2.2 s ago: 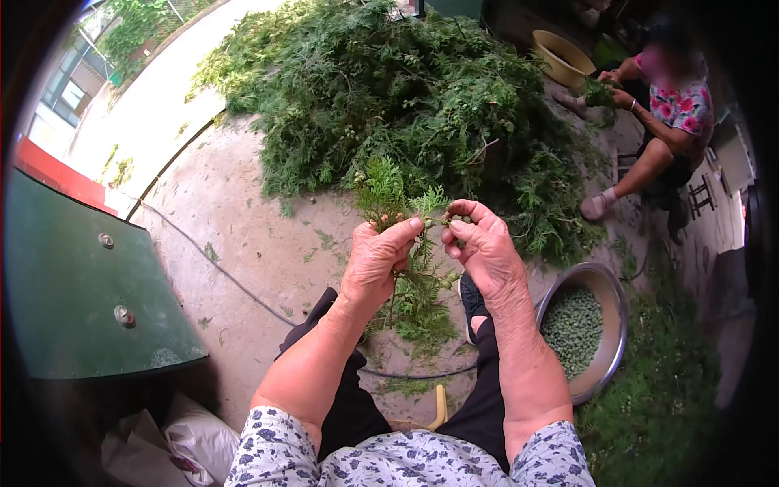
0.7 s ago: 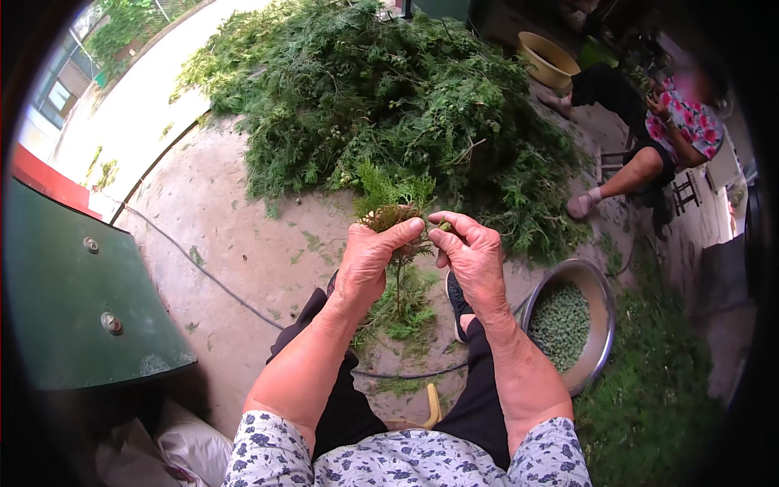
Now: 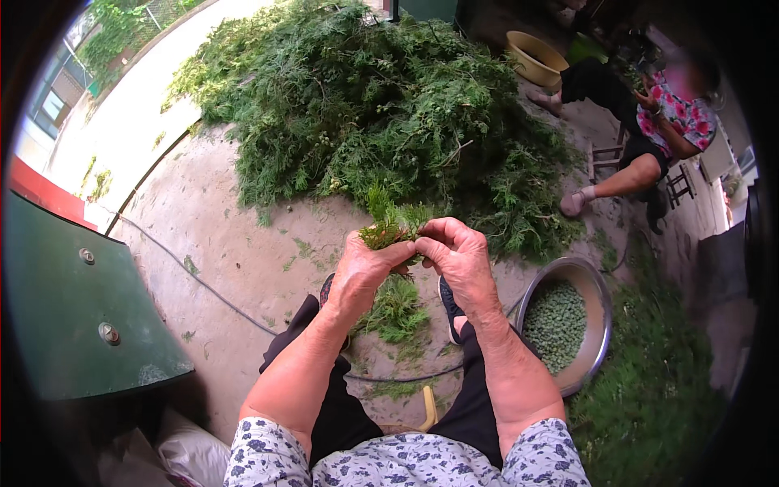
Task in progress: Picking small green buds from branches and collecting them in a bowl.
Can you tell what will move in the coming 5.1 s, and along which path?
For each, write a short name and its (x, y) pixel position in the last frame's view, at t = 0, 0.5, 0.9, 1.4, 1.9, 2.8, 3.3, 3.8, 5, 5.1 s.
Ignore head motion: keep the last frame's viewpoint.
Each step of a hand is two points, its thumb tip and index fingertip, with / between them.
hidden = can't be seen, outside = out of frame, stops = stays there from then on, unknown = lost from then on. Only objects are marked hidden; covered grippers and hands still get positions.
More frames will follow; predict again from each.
green cypress branch with brown stem: (391, 226) (392, 235) (394, 233) (363, 226) (341, 229) hidden hidden hidden hidden hidden
bunch of loose cypress sprigs: (394, 312) (394, 312) (394, 312) (394, 312) (394, 312) (394, 312) (381, 305) (400, 281) (371, 278) (369, 276)
handful of small green buds: (435, 235) (442, 240) (448, 244) hidden hidden hidden hidden hidden hidden hidden
left hand: (417, 245)/(416, 236) (414, 248)/(417, 245) (417, 241)/(413, 235) (335, 198)/(348, 199) (303, 190)/(315, 188) (266, 218)/(280, 206) (286, 227)/(293, 217) (282, 228)/(291, 216) (292, 237)/(290, 236) (293, 237)/(290, 236)
right hand: (420, 241)/(422, 232) (420, 239)/(415, 239) (459, 234)/(451, 231) (577, 292)/(581, 281) (425, 274)/(420, 273) (400, 332)/(392, 292) (401, 327)/(389, 320) (415, 283)/(417, 283) (381, 287)/(381, 263) (384, 281)/(383, 253)

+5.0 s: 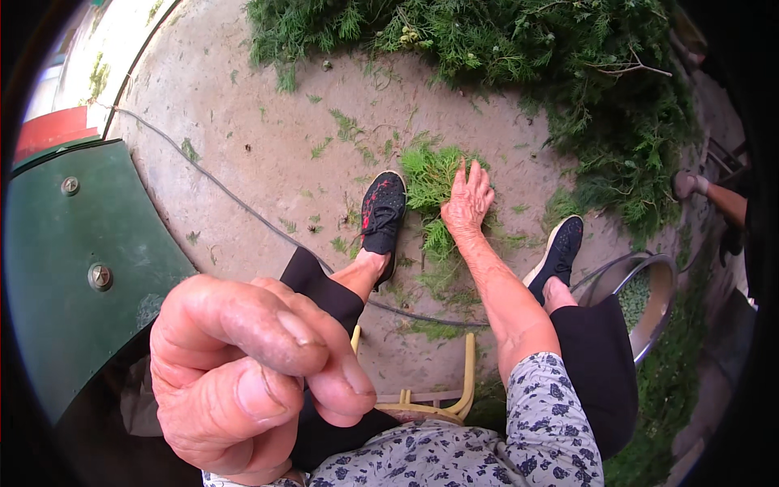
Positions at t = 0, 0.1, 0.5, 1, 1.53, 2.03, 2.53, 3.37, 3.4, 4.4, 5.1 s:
bunch of loose cypress sprigs: (441, 189) (437, 185) (446, 204) (444, 254) (437, 224) (501, 223) (494, 222) (650, 380) (653, 387) (632, 412) (641, 354)
left hand: (274, 397)/(265, 336) (281, 413)/(264, 345) (315, 408)/(311, 330) (398, 434)/(380, 349) (432, 458)/(397, 395) (497, 440)/(461, 384) (517, 398)/(514, 319) (593, 329)/(595, 278) (603, 339)/(605, 288) (432, 226)/(464, 282) (602, 376)/(592, 342)
right hand: (449, 198)/(457, 166) (454, 189)/(462, 150) (465, 205)/(463, 203) (422, 274)/(417, 265) (448, 212)/(434, 183) (506, 240)/(514, 225) (505, 238)/(515, 227) (651, 379)/(635, 331) (655, 394)/(636, 330) (646, 402)/(629, 368) (658, 346)/(629, 317)

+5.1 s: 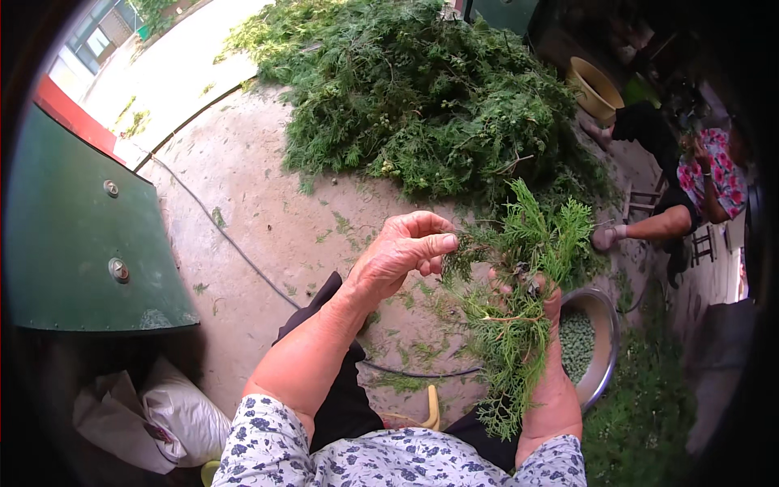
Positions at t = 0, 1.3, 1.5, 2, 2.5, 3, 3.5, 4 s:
bunch of loose cypress sprigs: (520, 280) (508, 278) (505, 277) (504, 274) (512, 271) (483, 277) (477, 282) (505, 283)
left hand: (447, 228)/(449, 234) (462, 245)/(457, 236) (458, 243)/(452, 239) (433, 245)/(419, 252) (421, 235)/(416, 243) (447, 248)/(440, 251) (450, 252)/(450, 240) (396, 198)/(402, 194)
right hand: (533, 276)/(507, 270) (525, 268)/(504, 271) (514, 271)/(498, 272) (511, 283)/(483, 273) (518, 267)/(486, 248) (485, 267)/(464, 261) (478, 262)/(460, 259) (519, 244)/(495, 243)

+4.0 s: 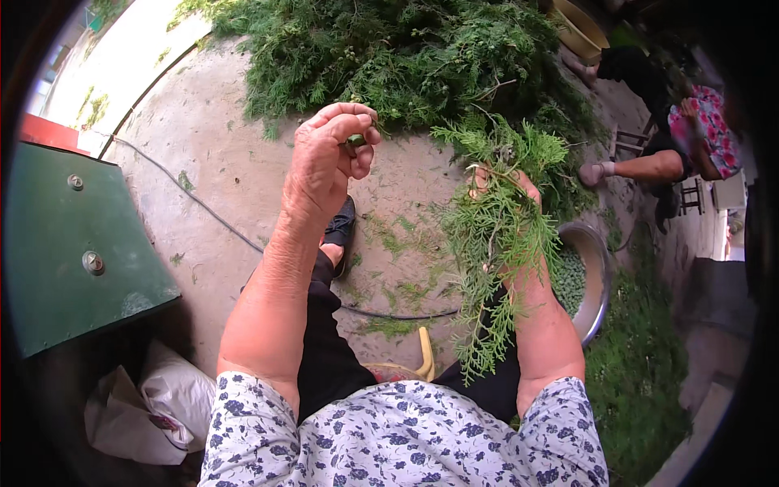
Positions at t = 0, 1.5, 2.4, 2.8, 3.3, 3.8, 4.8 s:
handful of small green buds: (357, 140) (242, 140) (532, 223) hidden hidden hidden hidden
left hand: (366, 118)/(374, 114) (220, 128)/(239, 122) (457, 184)/(460, 172) (383, 126)/(395, 125) (308, 111)/(322, 108) (269, 124)/(284, 121) (296, 131)/(314, 137)
right hand: (512, 170)/(486, 169) (301, 37)/(291, 52) (554, 200)/(539, 198) (590, 299)/(581, 301) (560, 190)/(553, 188) (456, 219)/(453, 218) (450, 237)/(446, 230)

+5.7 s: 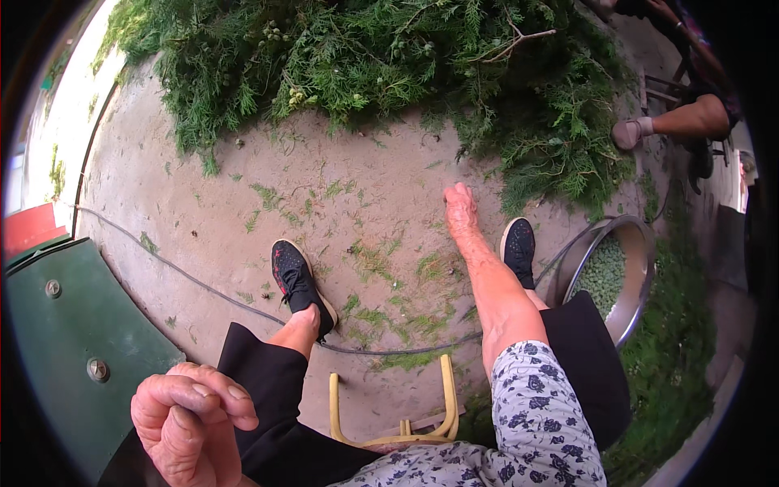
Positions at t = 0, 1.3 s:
left hand: (172, 410)/(195, 399) (222, 209)/(222, 195)
right hand: (450, 200)/(447, 195) (395, 178)/(400, 157)

